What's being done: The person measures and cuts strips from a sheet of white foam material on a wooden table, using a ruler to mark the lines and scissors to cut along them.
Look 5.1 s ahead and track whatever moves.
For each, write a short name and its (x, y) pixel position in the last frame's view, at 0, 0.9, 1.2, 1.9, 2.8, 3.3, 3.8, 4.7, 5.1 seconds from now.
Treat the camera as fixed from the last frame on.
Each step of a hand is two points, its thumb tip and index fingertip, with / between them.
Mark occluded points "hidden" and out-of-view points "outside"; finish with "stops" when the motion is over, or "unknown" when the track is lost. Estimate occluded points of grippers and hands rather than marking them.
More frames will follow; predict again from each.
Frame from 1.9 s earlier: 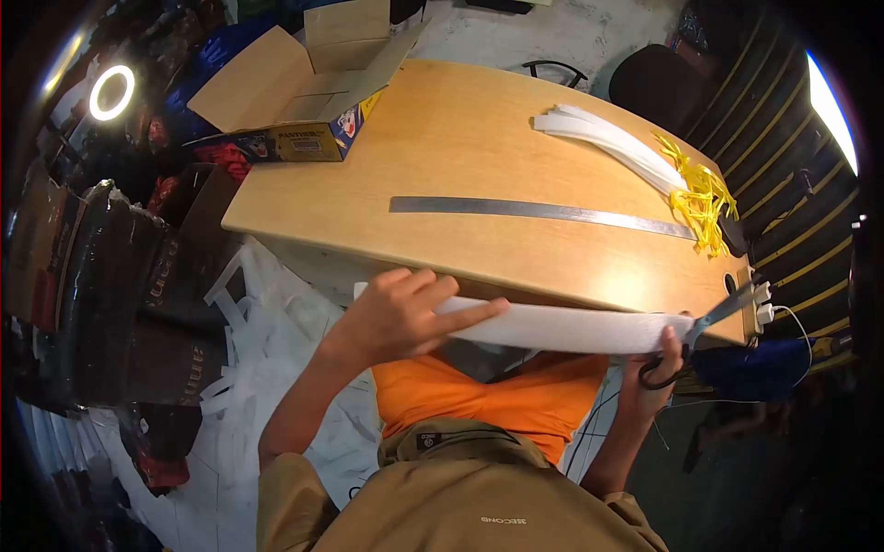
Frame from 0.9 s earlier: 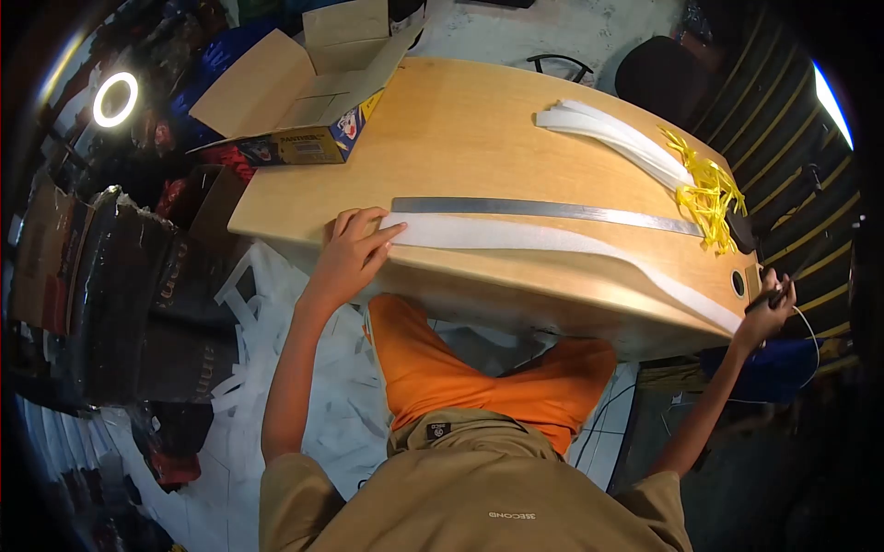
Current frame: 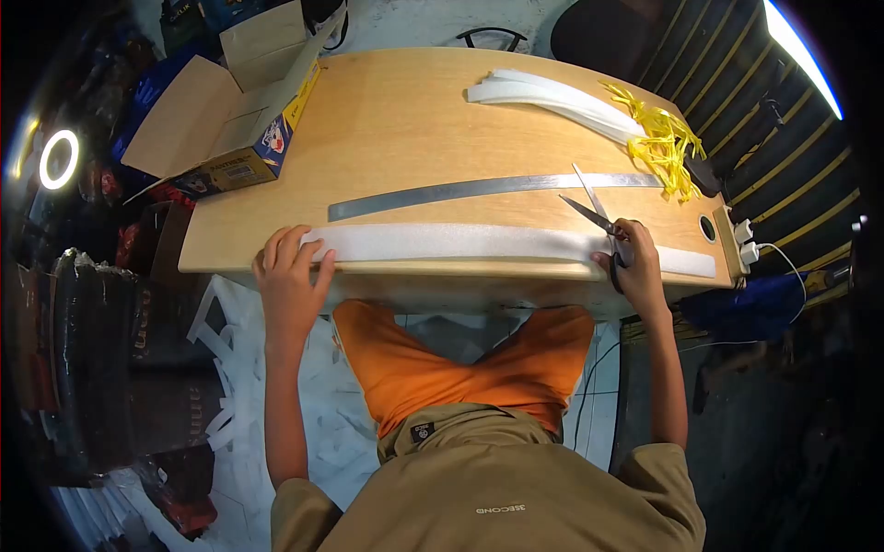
black-handled scissors: (610, 232) (623, 218) (590, 202) (565, 193) (607, 210) (616, 205) (619, 199) (616, 191) (613, 193)
white foam strip: (511, 243) (525, 236) (518, 225) (514, 225) (514, 220) (517, 217) (530, 211) stops
left hand: (326, 256)/(319, 242) (470, 258)/(471, 226) (485, 247)/(472, 211) (356, 254)/(345, 235) (351, 243)/(340, 229) (353, 245)/(342, 231) (376, 234)/(344, 234) (440, 248)/(439, 228) (464, 234)/(465, 211)
right hand: (594, 258)/(615, 230) (609, 245)/(626, 213) (569, 226)/(589, 198) (553, 221)/(571, 192) (597, 238)/(610, 208) (606, 231)/(620, 201) (607, 222)/(625, 195) (607, 213)/(622, 189) (610, 212)/(620, 193)

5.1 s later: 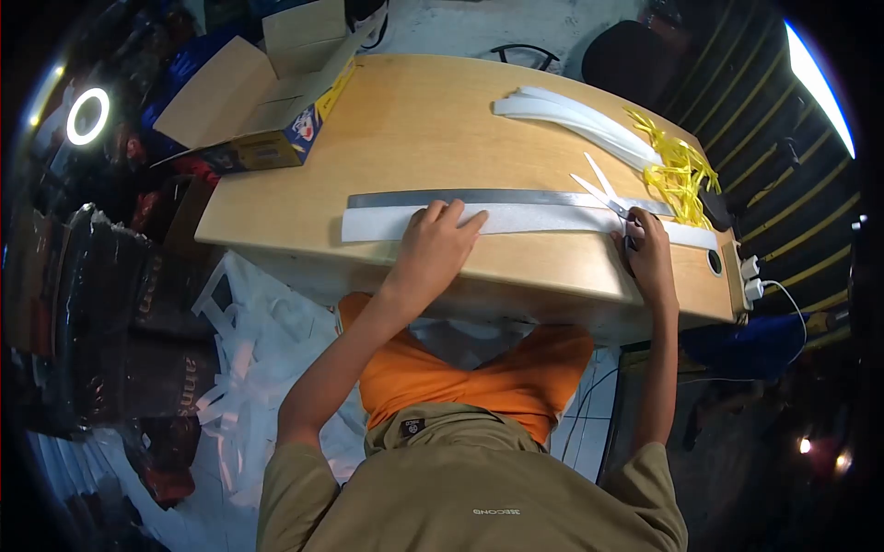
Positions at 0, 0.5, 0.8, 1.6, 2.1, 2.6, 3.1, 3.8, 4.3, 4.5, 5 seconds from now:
black-handled scissors: (623, 215) (577, 188) (569, 190) (571, 195) (570, 194) (568, 193) (569, 204) (567, 203) (567, 202) (571, 201) (592, 283)
left hand: (475, 238)/(479, 216) (469, 232)/(472, 214) (425, 231)/(416, 212) (429, 229)/(433, 206) (494, 234)/(493, 219) (530, 237)/(544, 224) (534, 232)/(542, 221) (532, 232)/(541, 219) stops
right hand: (619, 234)/(630, 216) (558, 212)/(582, 193) (553, 214)/(576, 195) (555, 214)/(577, 194) (555, 214)/(578, 197) (556, 216)/(579, 195) (561, 231)/(580, 208) (561, 232)/(577, 204) (560, 231)/(578, 209) (560, 230)/(581, 208) (610, 275)/(577, 309)

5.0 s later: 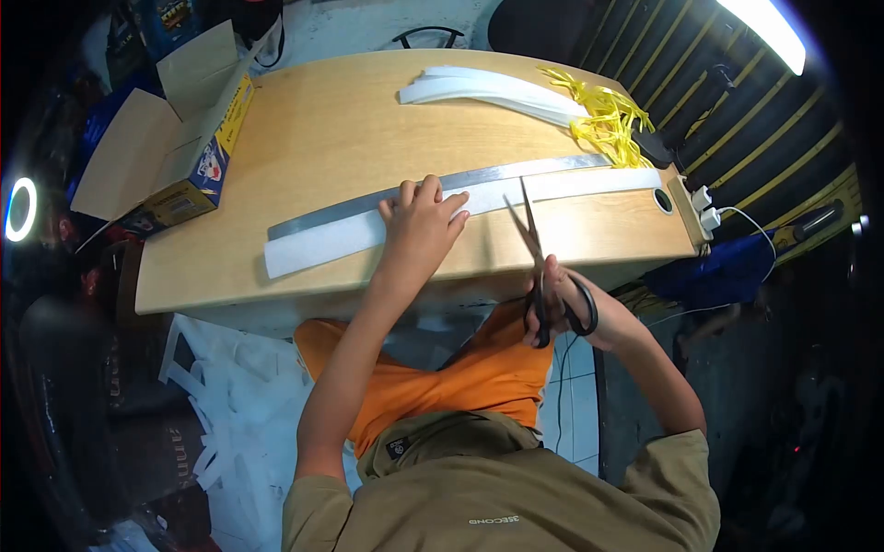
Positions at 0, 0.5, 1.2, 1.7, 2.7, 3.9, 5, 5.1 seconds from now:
black-handled scissors: (539, 259) (520, 269) (508, 268) (512, 271) (503, 265) (493, 250) (503, 238) (498, 235)
right hand: (556, 247)/(529, 289) (540, 247)/(507, 300) (502, 269)/(505, 301) (493, 268)/(506, 300) (483, 257)/(505, 298) (478, 238)/(504, 290) (473, 209)/(511, 251) (464, 201)/(505, 239)

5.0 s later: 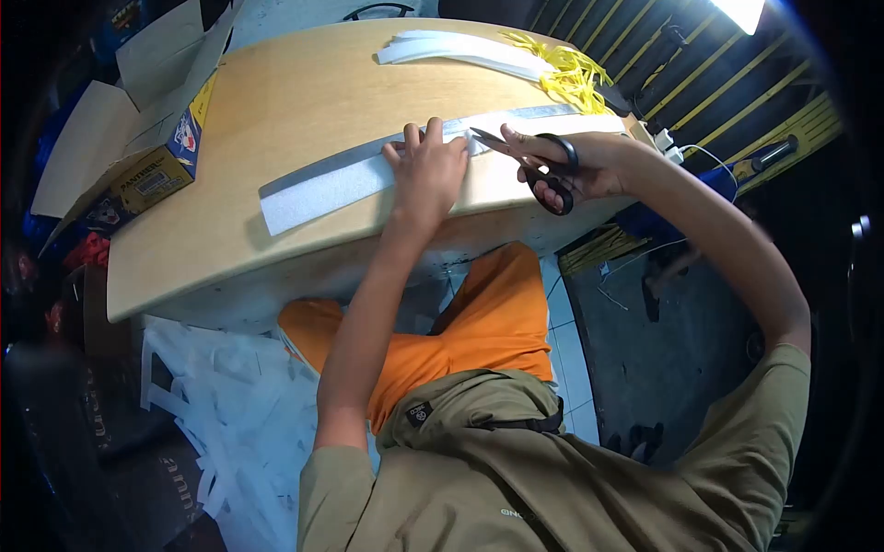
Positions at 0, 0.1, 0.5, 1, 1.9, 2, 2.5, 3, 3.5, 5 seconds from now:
black-handled scissors: (525, 159) (523, 155) (513, 107) (520, 105) (585, 190) (583, 178) (650, 196) (710, 281) (672, 230) (662, 240)
white foam strip: (467, 144) (466, 144) (455, 144) (363, 180) (299, 245) (293, 243) outside (478, 42) (480, 50) hidden
left hand: (464, 158)/(462, 146) (464, 156)/(460, 145) (463, 159)/(458, 149) (465, 158)/(461, 146) (375, 240)/(378, 196) (372, 242)/(383, 200) outside (544, 71)/(537, 54) (485, 69)/(495, 36) (508, 58)/(491, 39)
right hand: (501, 131)/(529, 174) (494, 121)/(525, 162) (473, 81)/(519, 118) (486, 98)/(536, 124) (560, 236)/(553, 194) (552, 224)/(546, 180) (630, 211)/(628, 180) (694, 280)/(698, 268) (648, 239)/(653, 221) (646, 249)/(646, 232)

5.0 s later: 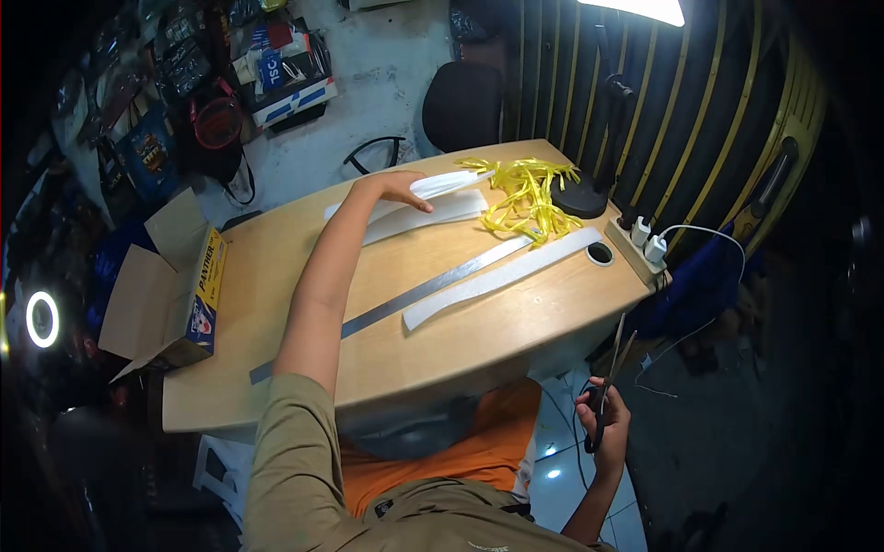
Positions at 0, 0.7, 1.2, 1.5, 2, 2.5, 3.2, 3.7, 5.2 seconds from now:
black-handled scissors: (606, 386) (605, 385) (609, 386) (614, 384) (611, 386) (601, 396) (579, 418) (580, 410) (584, 404)
right hand: (578, 405)/(590, 379) (578, 404)/(589, 378) (583, 403)/(595, 379) (588, 403)/(600, 378) (584, 407)/(597, 380) (575, 422)/(587, 389) (561, 435)/(568, 400) (562, 425)/(573, 399) (565, 421)/(577, 395)

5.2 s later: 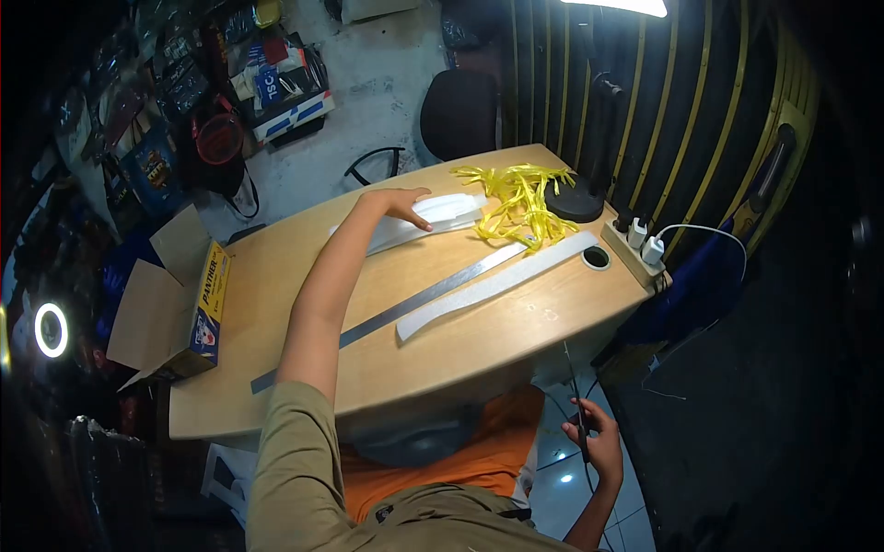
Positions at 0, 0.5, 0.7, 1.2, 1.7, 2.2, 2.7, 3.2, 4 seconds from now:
black-handled scissors: (580, 411) (575, 406) (571, 396) (577, 343) (385, 228) (338, 238) (327, 283) (331, 293) (396, 295)
bundle of white foam strips: (410, 219) (407, 222) (409, 222) (378, 179) (280, 243) (252, 279) (259, 294) (249, 324) (266, 331)
left hand: (428, 232)/(427, 195) (425, 239)/(430, 203) (424, 238)/(432, 206) (383, 217)/(372, 156) (295, 302)/(257, 232) (278, 321)/(219, 253) (275, 315)/(219, 265) (282, 338)/(232, 274) (287, 332)/(260, 274)
right hand: (561, 429)/(574, 403) (555, 427)/(567, 400) (548, 421)/(559, 393) (540, 354)/(566, 315) (306, 254)/(360, 200) (263, 285)/(311, 221) (256, 344)/(298, 253) (253, 332)/(320, 241) (301, 325)/(380, 240)

